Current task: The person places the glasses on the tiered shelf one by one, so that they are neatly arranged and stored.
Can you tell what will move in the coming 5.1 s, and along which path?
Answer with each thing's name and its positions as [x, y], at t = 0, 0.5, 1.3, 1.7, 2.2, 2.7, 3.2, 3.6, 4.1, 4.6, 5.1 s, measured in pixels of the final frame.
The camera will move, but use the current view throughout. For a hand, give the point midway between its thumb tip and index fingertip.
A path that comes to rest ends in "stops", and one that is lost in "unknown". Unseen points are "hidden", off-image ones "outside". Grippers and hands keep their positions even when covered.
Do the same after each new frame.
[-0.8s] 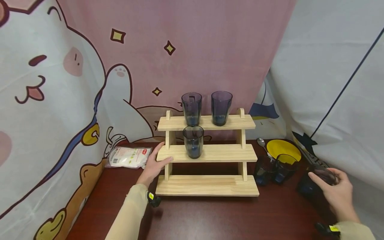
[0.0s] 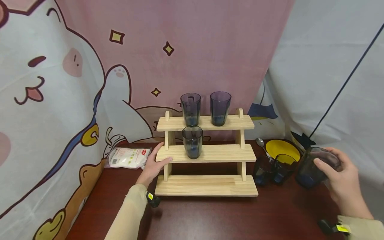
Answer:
dark translucent drinking glass: [316, 167] [290, 157] [247, 144] [233, 143] [227, 142] [224, 141] stops
right hand: [323, 155] [298, 143] [252, 133] [238, 132] [231, 130] [226, 129] [224, 129] [224, 129] [225, 129] [228, 132] [248, 138]

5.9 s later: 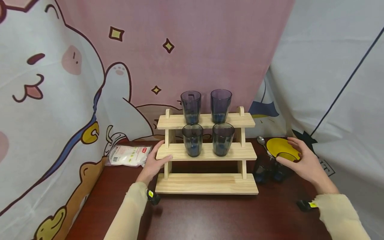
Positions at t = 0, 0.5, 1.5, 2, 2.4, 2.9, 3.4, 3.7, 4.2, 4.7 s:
dark translucent drinking glass: [284, 167] [284, 167] [285, 167] [287, 168] [288, 169] [292, 172] [295, 174] [297, 174] [287, 172] [259, 172]
right hand: [288, 148] [292, 155] [290, 159] [291, 161] [294, 162] [297, 165] [298, 166] [301, 164] [290, 163] [261, 164]

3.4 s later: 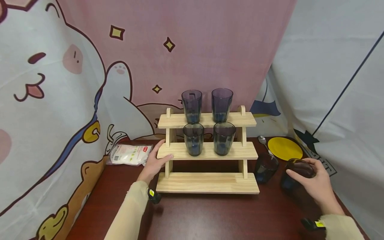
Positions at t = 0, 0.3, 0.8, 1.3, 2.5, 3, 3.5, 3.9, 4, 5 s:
dark translucent drinking glass: [296, 174] [299, 174] [289, 172] [261, 172] [208, 173] [203, 173] [199, 172] stops
right hand: [300, 166] [302, 164] [292, 163] [262, 164] [207, 168] [202, 167] [198, 166] stops

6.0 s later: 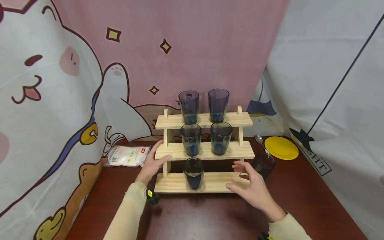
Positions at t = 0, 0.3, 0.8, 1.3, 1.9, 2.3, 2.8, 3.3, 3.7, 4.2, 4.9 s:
dark translucent drinking glass: [263, 166] [263, 166] [263, 166] [263, 166] [264, 167] [263, 167] [266, 169] [271, 172] [275, 169] [263, 170] [242, 172]
right hand: [235, 173] [255, 165] [274, 157] [271, 159] [267, 159] [267, 159] [269, 160] [274, 163] [277, 160] [264, 161] [242, 164]

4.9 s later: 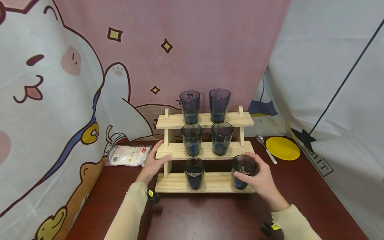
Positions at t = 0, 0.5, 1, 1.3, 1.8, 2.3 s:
dark translucent drinking glass: [243, 172] [230, 173] [226, 173] stops
right hand: [243, 164] [231, 167] [225, 167] stops

